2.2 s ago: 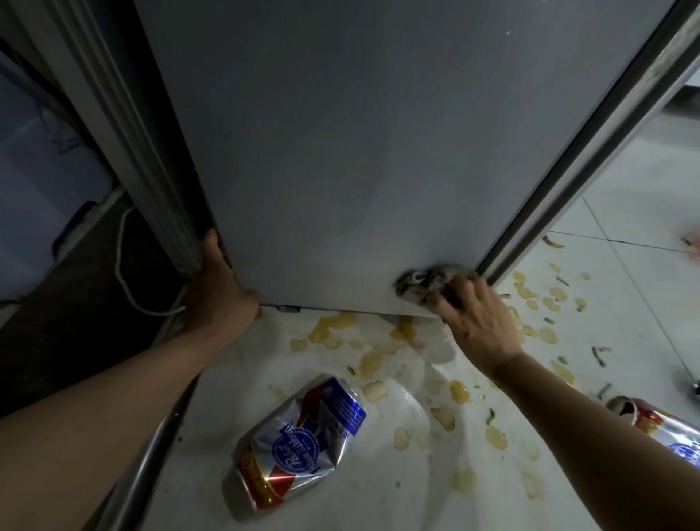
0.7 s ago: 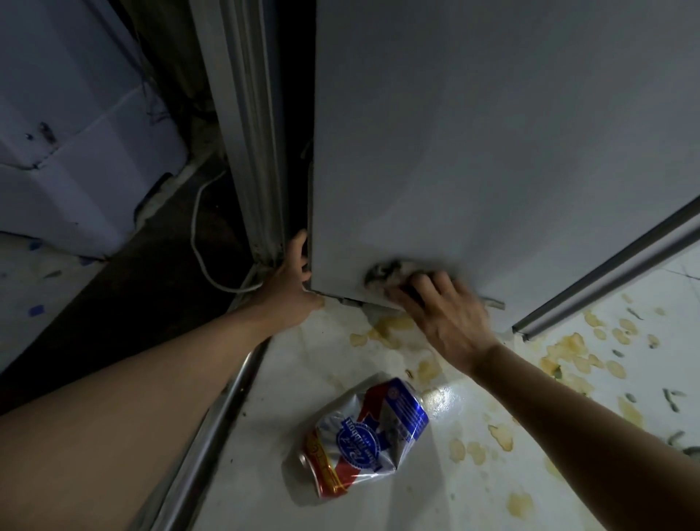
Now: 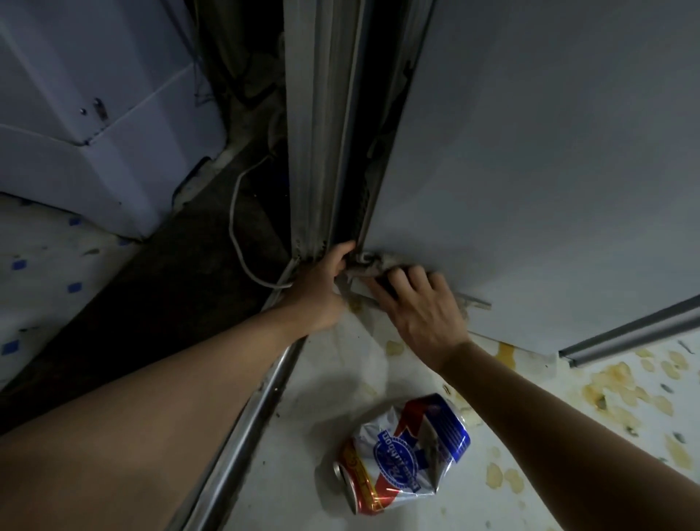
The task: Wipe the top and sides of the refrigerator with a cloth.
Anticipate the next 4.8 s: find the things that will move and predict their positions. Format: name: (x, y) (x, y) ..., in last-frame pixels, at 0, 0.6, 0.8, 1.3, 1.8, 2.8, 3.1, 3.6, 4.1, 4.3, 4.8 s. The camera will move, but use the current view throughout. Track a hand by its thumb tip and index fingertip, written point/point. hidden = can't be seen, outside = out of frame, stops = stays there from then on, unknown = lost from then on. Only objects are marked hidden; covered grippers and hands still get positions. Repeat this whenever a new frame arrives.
gray-brown cleaning cloth: (392, 274) (388, 288) (398, 293) (424, 305) (503, 335) outside outside hidden hidden hidden hidden
left hand: (342, 303)/(351, 244) (319, 292)/(325, 246) (321, 293)/(334, 244) (348, 292)/(357, 235) (372, 292)/(363, 228) (551, 335)/(555, 270) outside unknown
right hand: (394, 304)/(370, 270) (366, 309)/(339, 283) (376, 314)/(345, 294) (404, 324)/(374, 300) (497, 369)/(474, 346) outside outside unknown

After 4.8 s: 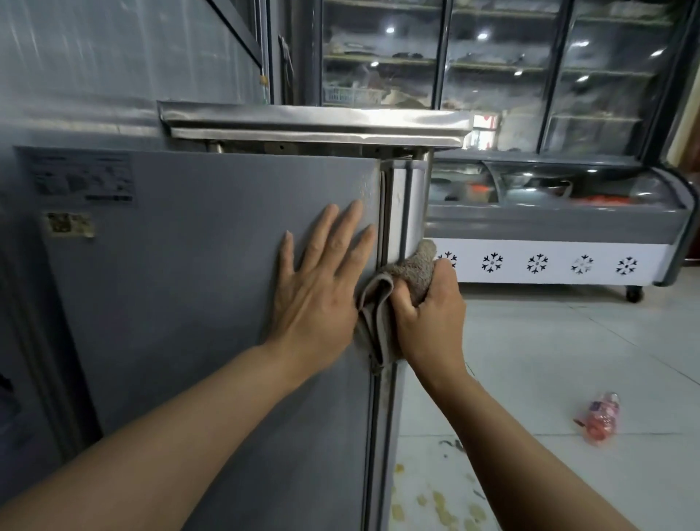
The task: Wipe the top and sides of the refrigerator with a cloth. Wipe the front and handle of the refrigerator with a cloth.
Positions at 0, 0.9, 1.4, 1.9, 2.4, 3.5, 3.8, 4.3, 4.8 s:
gray-brown cleaning cloth: (394, 293) (385, 442) (377, 524) outside outside outside outside (636, 118) (595, 106)
left hand: (349, 290)/(367, 221) (335, 433)/(367, 391) (336, 500)/(359, 466) outside/(354, 496) outside outside/(684, 118) (659, 75)/(595, 71) (563, 111)/(509, 109) (630, 64)/(561, 54)
right hand: (399, 276)/(415, 282) (387, 438)/(400, 438) (379, 519)/(389, 515) outside outside outside outside (623, 115)/(626, 109) (574, 93)/(568, 106)

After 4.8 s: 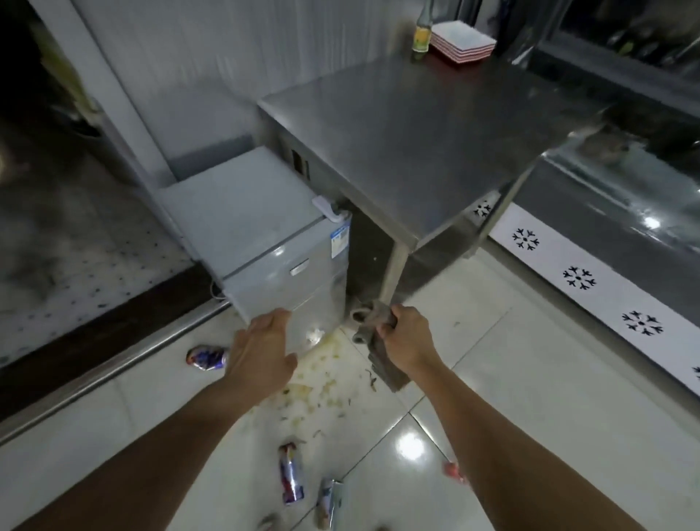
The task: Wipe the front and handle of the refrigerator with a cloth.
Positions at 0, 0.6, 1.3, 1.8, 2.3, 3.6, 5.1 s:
gray-brown cleaning cloth: (377, 339) (287, 295) (227, 287) (276, 261) (321, 241) (303, 280) (239, 295)
left hand: (297, 349)/(289, 306) (233, 330)/(218, 296) (220, 319)/(208, 293) (242, 304)/(235, 277) (244, 299)/(237, 282) (248, 308)/(229, 301) (232, 341)/(210, 328)
right hand: (382, 317)/(384, 319) (286, 283)/(284, 271) (229, 300)/(221, 289) (284, 268)/(272, 256) (325, 238)/(322, 228) (297, 293)/(293, 286) (236, 311)/(227, 304)

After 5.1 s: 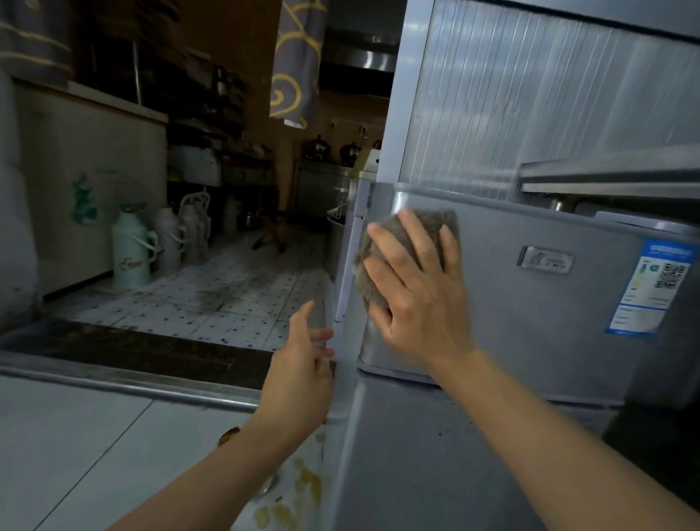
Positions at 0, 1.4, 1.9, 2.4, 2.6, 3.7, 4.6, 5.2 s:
gray-brown cleaning cloth: (402, 250) (544, 394) (622, 368) (531, 404) (595, 410) (432, 374) (356, 417) (383, 452)
left hand: (321, 354)/(314, 292) (389, 356)/(357, 343) (391, 357)/(359, 343) (391, 355)/(360, 342) (392, 355)/(363, 343) (352, 394)/(366, 346) (289, 423)/(295, 379) (324, 444)/(330, 403)
right hand: (375, 282)/(374, 253) (525, 396)/(557, 363) (627, 357)/(655, 340) (521, 404)/(565, 385) (599, 402)/(629, 402) (405, 378)/(441, 353) (345, 429)/(339, 407) (381, 463)/(367, 437)

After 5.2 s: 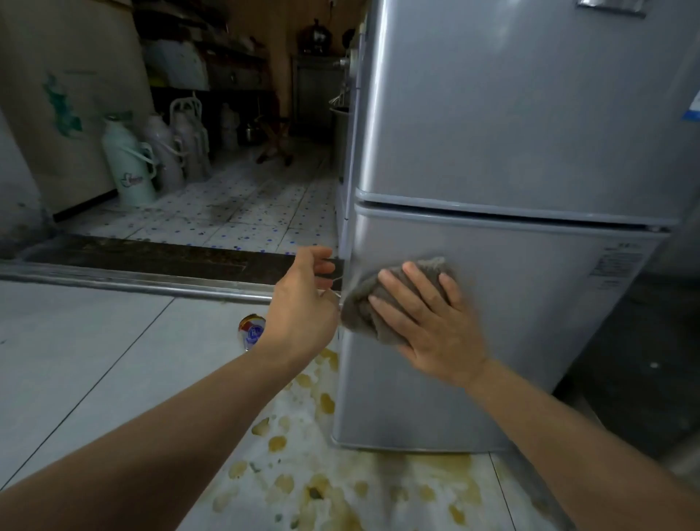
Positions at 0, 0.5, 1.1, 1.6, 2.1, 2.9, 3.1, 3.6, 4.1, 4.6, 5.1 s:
gray-brown cleaning cloth: (392, 299) (452, 281) (511, 296) (504, 329) (569, 322) (573, 361) (559, 374) (480, 383) (441, 383) (394, 360) (367, 370)
left hand: (327, 291)/(331, 251) (375, 263)/(356, 263) (375, 263)/(355, 265) (373, 265)/(354, 266) (372, 268)/(355, 267) (371, 307)/(354, 299) (372, 307)/(352, 298) (365, 329)/(349, 322) (336, 360)/(351, 343) (307, 378)/(322, 347) (295, 391)/(306, 364)
right hand: (390, 312)/(373, 283) (450, 291)/(441, 261) (496, 298)/(498, 265) (486, 354)/(501, 316) (524, 343)/(577, 303) (551, 359)/(587, 349) (546, 377)/(581, 364) (465, 400)/(464, 369) (437, 398)/(403, 375) (395, 370)/(359, 353) (357, 380)/(344, 367)

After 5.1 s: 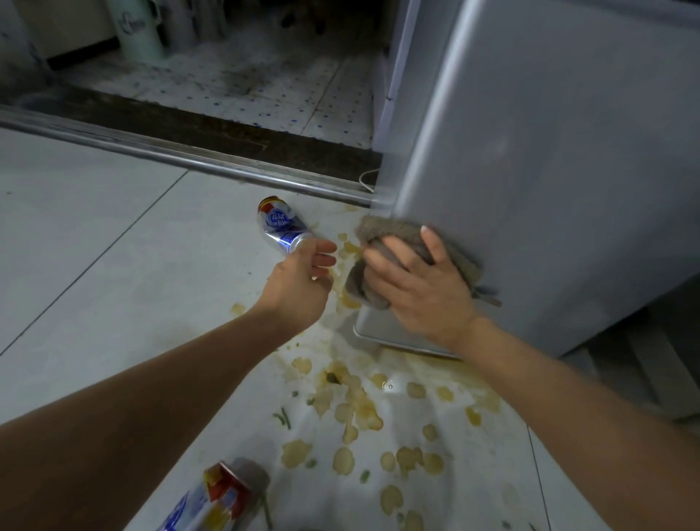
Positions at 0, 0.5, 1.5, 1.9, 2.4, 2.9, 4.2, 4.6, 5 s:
gray-brown cleaning cloth: (407, 263) (389, 323) (491, 297) (501, 324) (521, 341) (563, 349) (457, 349) (388, 334) (341, 324)
left hand: (321, 275)/(335, 247) (338, 279)/(352, 252) (400, 272)/(375, 261) (401, 270)/(377, 260) (397, 271)/(374, 261) (399, 273)/(378, 266) (400, 274)/(377, 265) (361, 291)/(375, 271) (324, 288)/(338, 268)
right hand: (394, 272)/(380, 257) (391, 334)/(354, 314) (498, 309)/(462, 285) (503, 337)/(475, 317) (526, 355)/(520, 334) (566, 351)/(580, 338) (462, 343)/(494, 361) (391, 334)/(424, 348) (334, 331)/(357, 320)

